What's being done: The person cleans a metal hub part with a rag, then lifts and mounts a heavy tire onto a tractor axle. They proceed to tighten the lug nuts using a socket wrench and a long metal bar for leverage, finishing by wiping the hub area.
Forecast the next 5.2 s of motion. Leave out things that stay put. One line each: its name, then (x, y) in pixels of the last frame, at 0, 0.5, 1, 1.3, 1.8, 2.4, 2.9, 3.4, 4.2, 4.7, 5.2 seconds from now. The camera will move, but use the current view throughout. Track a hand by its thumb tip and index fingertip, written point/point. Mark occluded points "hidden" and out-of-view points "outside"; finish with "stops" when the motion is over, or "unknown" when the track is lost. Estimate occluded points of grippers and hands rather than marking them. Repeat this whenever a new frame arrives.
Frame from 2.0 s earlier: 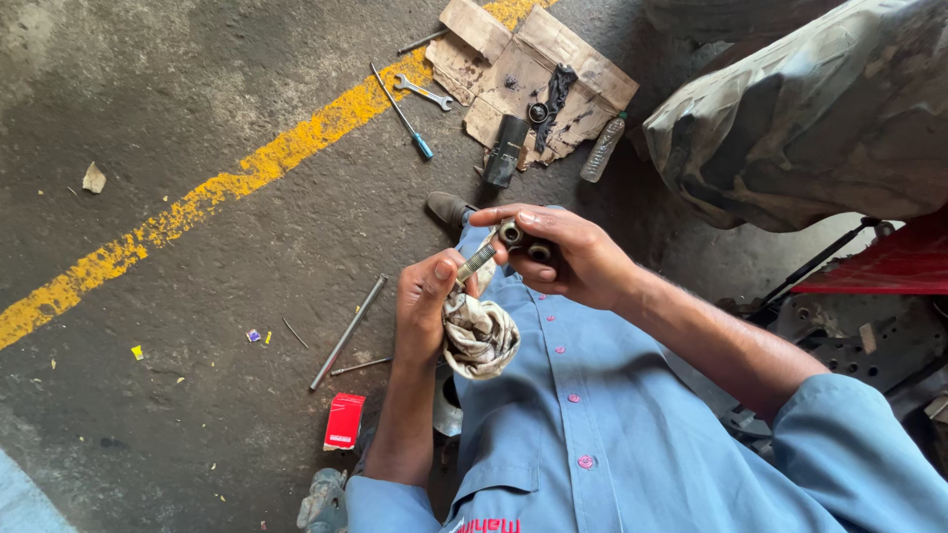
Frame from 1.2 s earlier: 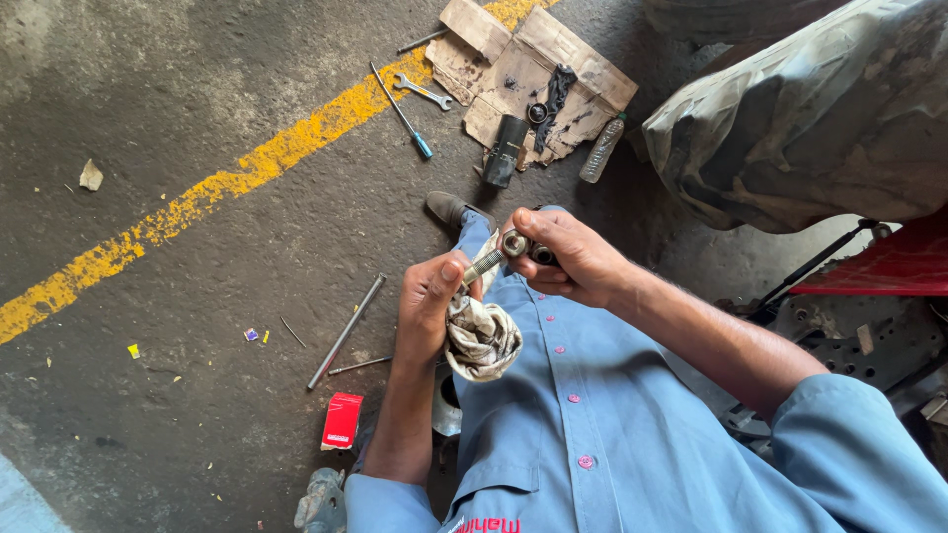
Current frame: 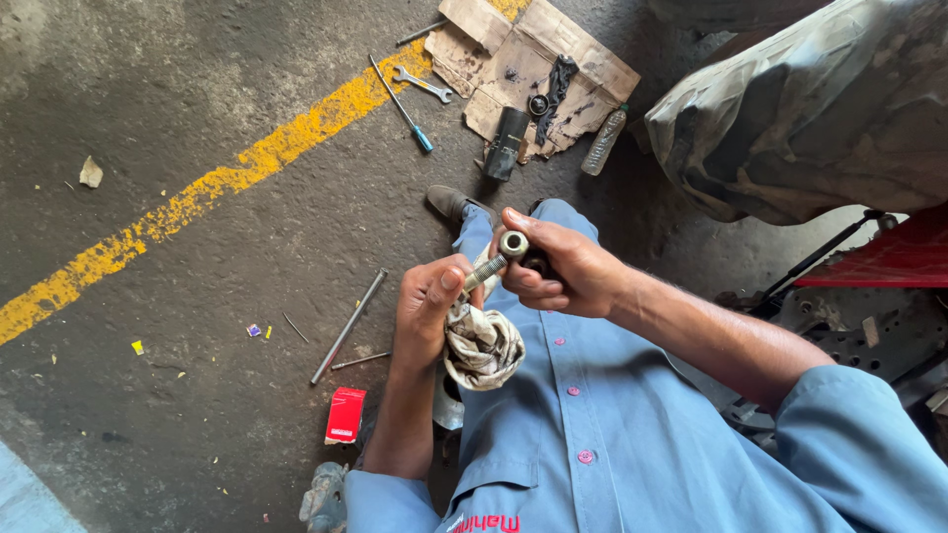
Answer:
stained white rag: (483, 348) (482, 296) (495, 299) (483, 308) (486, 319) (495, 335) (497, 339) (496, 335) (494, 334) (500, 322) (505, 287)
silver threaded wheel bolt: (484, 271) (424, 263) (446, 265) (423, 264) (422, 276) (428, 294) (429, 299) (428, 283) (425, 283) (456, 278) (502, 228)
bright silver lug nut: (512, 244) (506, 231) (479, 241) (462, 244) (463, 255) (475, 275) (478, 278) (473, 261) (470, 263) (492, 247) (527, 218)
darker steel lug nut: (535, 265) (534, 248) (526, 234) (518, 222) (506, 240) (506, 260) (506, 260) (504, 253) (507, 261) hidden hidden
left hand: (448, 273)/(472, 306) (455, 247)/(462, 254) (489, 256)/(478, 226) (469, 261)/(462, 232) (471, 273)/(462, 237) (484, 296)/(474, 251) (491, 298)/(476, 255) (478, 281)/(474, 246) (468, 283)/(474, 244) (497, 266)/(488, 225) (518, 235)/(507, 210)
right hand: (514, 206)/(501, 262) (520, 218)/(480, 215) (522, 204)/(498, 205) (528, 222)/(514, 212) (526, 216)/(513, 231) (519, 235)/(512, 263) (515, 239)/(506, 266) (518, 231)/(504, 261) (519, 230)/(501, 254) (505, 251)/(496, 259) (540, 228)/(506, 211)

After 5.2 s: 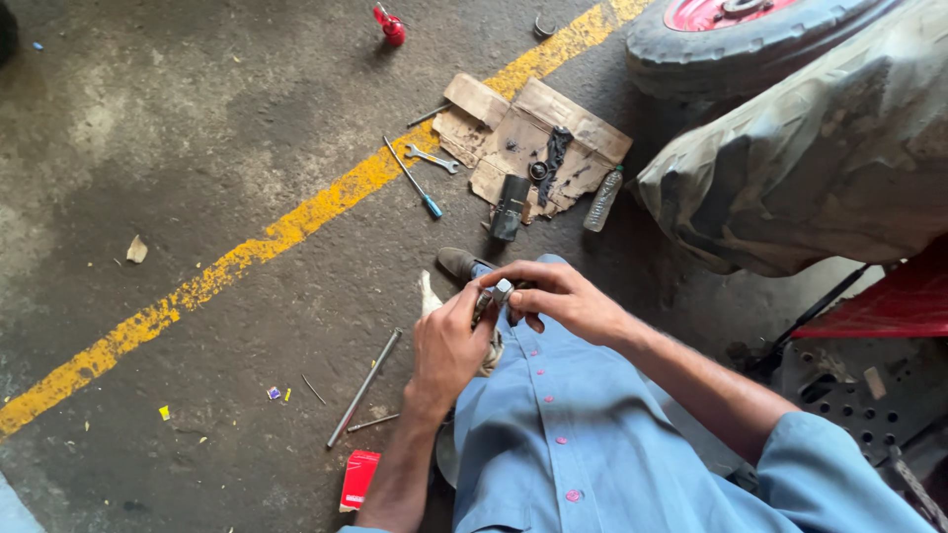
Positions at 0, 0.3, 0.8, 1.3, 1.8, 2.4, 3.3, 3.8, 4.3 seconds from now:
stained white rag: (487, 352) (460, 259) (564, 196) (565, 225) outside outside outside outside outside
silver threaded wheel bolt: (483, 299) (528, 272) (636, 221) (608, 180) (505, 49) (635, 85) hidden hidden hidden
bright silver lug nut: (502, 290) (548, 270) (656, 209) (637, 170) hidden hidden hidden hidden hidden
left hand: (497, 304)/(487, 284) (527, 282)/(531, 249) (628, 239)/(635, 181) (605, 194)/(623, 161) (492, 71)/(532, 23) outside outside outside outside
right hand: (512, 300)/(483, 286) (562, 266)/(542, 260) (675, 206)/(654, 207) (641, 175)/(637, 173) (524, 29)/(509, 71) (624, 73)/(627, 91) outside outside outside

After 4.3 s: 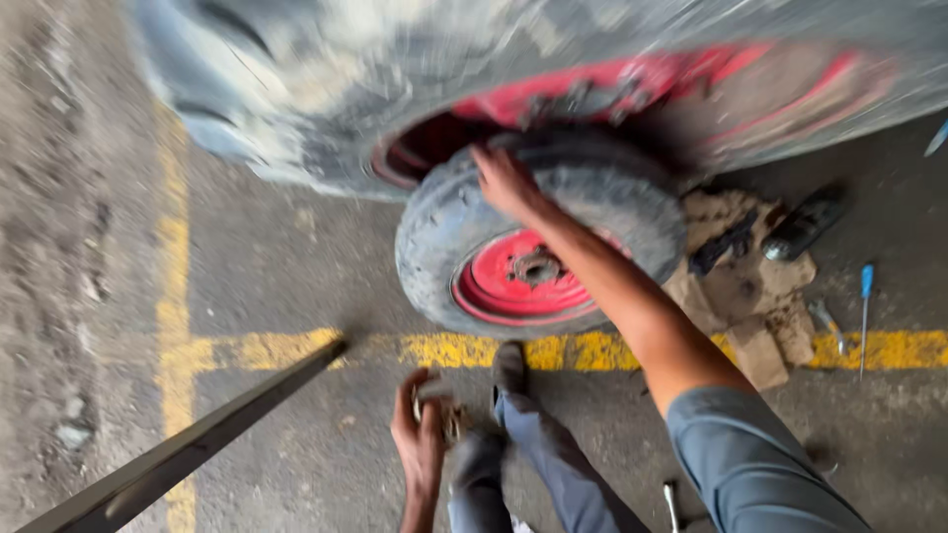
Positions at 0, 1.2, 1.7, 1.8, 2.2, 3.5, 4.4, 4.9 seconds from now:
stained white rag: (441, 417) (510, 299) (506, 212) (510, 210) (594, 329) (596, 327) outside outside
small dark wheel bolt: hidden (534, 212) (534, 212) (534, 212) (563, 310) (589, 278) hidden hidden
small tire with red rim: (539, 240) (657, 349) hidden hidden hidden (685, 211) stops
left hand: (429, 405)/(425, 373) (531, 280)/(540, 276) (531, 221)/(543, 214) (533, 221)/(542, 213) (602, 301)/(601, 297) (627, 302)/(648, 276) outside outside
right hand: (486, 175)/(480, 151) (778, 350)/(789, 329) unknown

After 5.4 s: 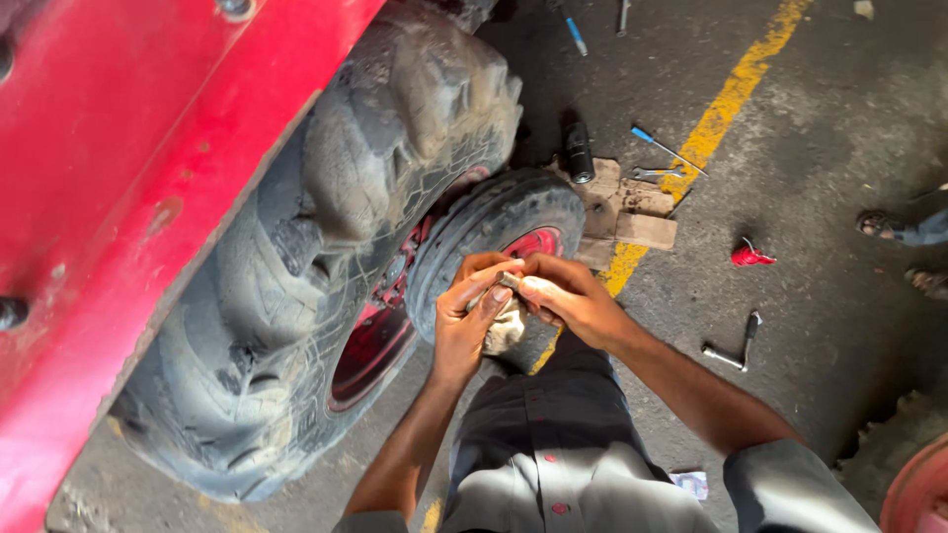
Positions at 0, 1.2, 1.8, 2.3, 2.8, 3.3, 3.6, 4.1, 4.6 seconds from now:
stained white rag: (504, 324) (584, 244) (591, 231) (581, 232) (560, 218) (552, 220) (548, 239) (550, 221) (550, 246)
darker steel lug nut: hidden hidden (596, 153) (598, 165) (572, 170) (554, 180) (553, 181) stops
small dark wheel bolt: (510, 280) (575, 191) (588, 176) (586, 182) (564, 181) (551, 189) (543, 190) (545, 189) (537, 194)
left hand: (505, 289)/(513, 267) (569, 203)/(571, 192) (583, 190)/(584, 181) (588, 194)/(575, 188) (551, 180)/(548, 174) (533, 195)/(536, 184) (530, 192)/(537, 182) (533, 195)/(532, 184) (521, 198)/(529, 188)
right hand: (528, 281)/(522, 289) (606, 147)/(590, 168) (610, 163)/(584, 145) (614, 179)/(589, 159) (584, 174)/(565, 159) (559, 172)/(545, 172) (565, 180)/(551, 178) (552, 173)/(535, 175) (562, 186)/(542, 179)

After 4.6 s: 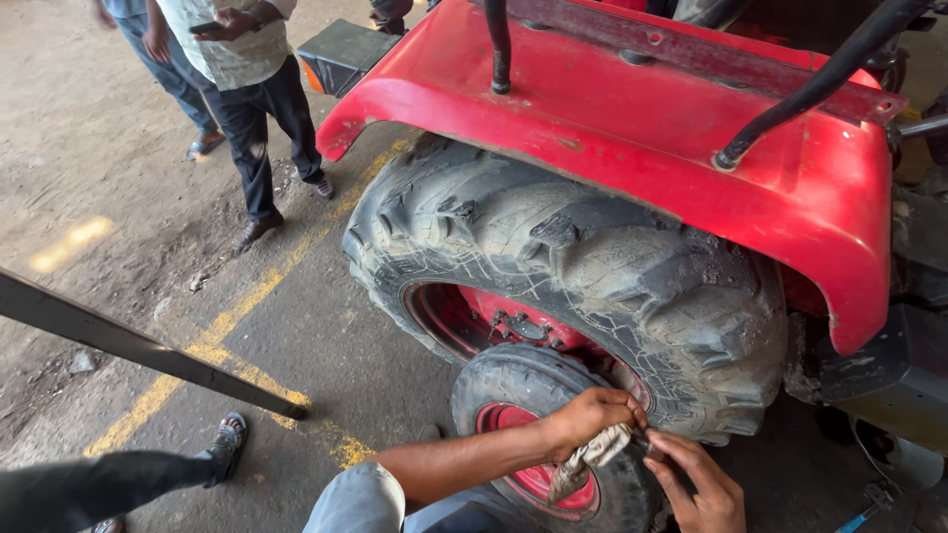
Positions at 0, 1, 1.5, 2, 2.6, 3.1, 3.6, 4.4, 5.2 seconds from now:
stained white rag: (590, 456) (602, 458) (548, 491) (454, 531) outside outside outside hidden (521, 385)
darker steel lug nut: (652, 449) (635, 467) hidden hidden hidden hidden hidden hidden hidden
small dark wheel bolt: (640, 437) (622, 459) hidden hidden hidden hidden hidden hidden hidden
small tire with red rim: (548, 441) (548, 441) (548, 441) (548, 441) (548, 441) (548, 441) (548, 441) (552, 440) (537, 459)
left hand: (631, 419)/(644, 426) (619, 444)/(634, 437) (568, 465)/(583, 468) (476, 490)/(486, 489) outside outside outside (541, 374)/(537, 370) (553, 386)/(550, 383)
right hand: (655, 464)/(656, 441) (643, 491)/(637, 477) (580, 496)/(582, 506) (503, 497)/(496, 528) outside outside outside (593, 441)/(597, 437) (610, 469)/(610, 461)

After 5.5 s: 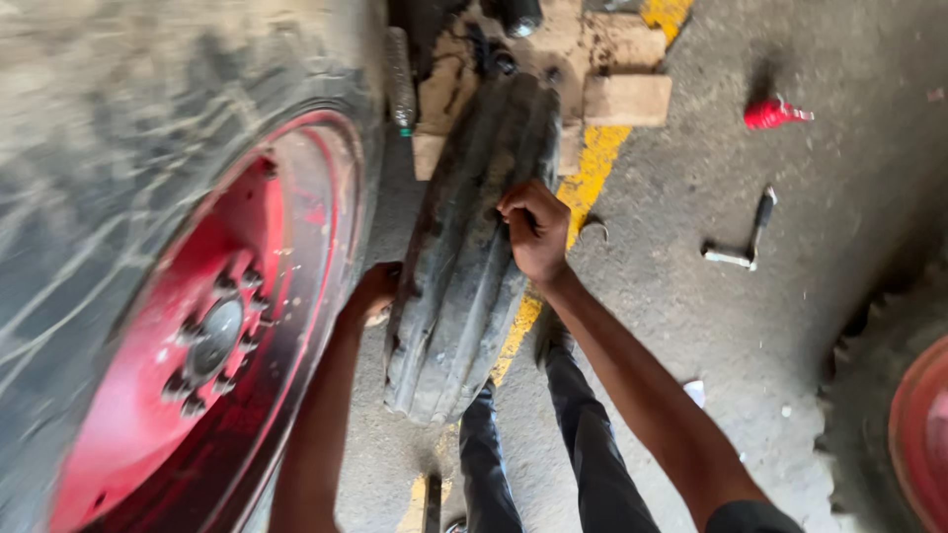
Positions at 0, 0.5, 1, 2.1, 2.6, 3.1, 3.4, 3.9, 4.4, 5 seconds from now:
small tire with red rim: (474, 249) (435, 234) (487, 242) (490, 231) (487, 227) (509, 234) (556, 238) (605, 244) (594, 241) (586, 237)
left hand: (409, 265)/(412, 267) (435, 258)/(439, 258) (492, 257)/(495, 254) (492, 262)/(497, 256) (486, 269)/(491, 263) (495, 283)/(502, 275) (507, 287)/(515, 278) (530, 256)/(528, 247) (524, 227)/(535, 219) (530, 248)/(529, 227)
right hand: (521, 205)/(508, 213) (489, 195)/(480, 200) (576, 188)/(559, 190) (575, 152)/(566, 155) (565, 140)/(555, 140) (592, 151)/(576, 149) (660, 119)/(645, 131) (719, 123)/(709, 148) (700, 112)/(697, 135) (673, 101)/(678, 121)

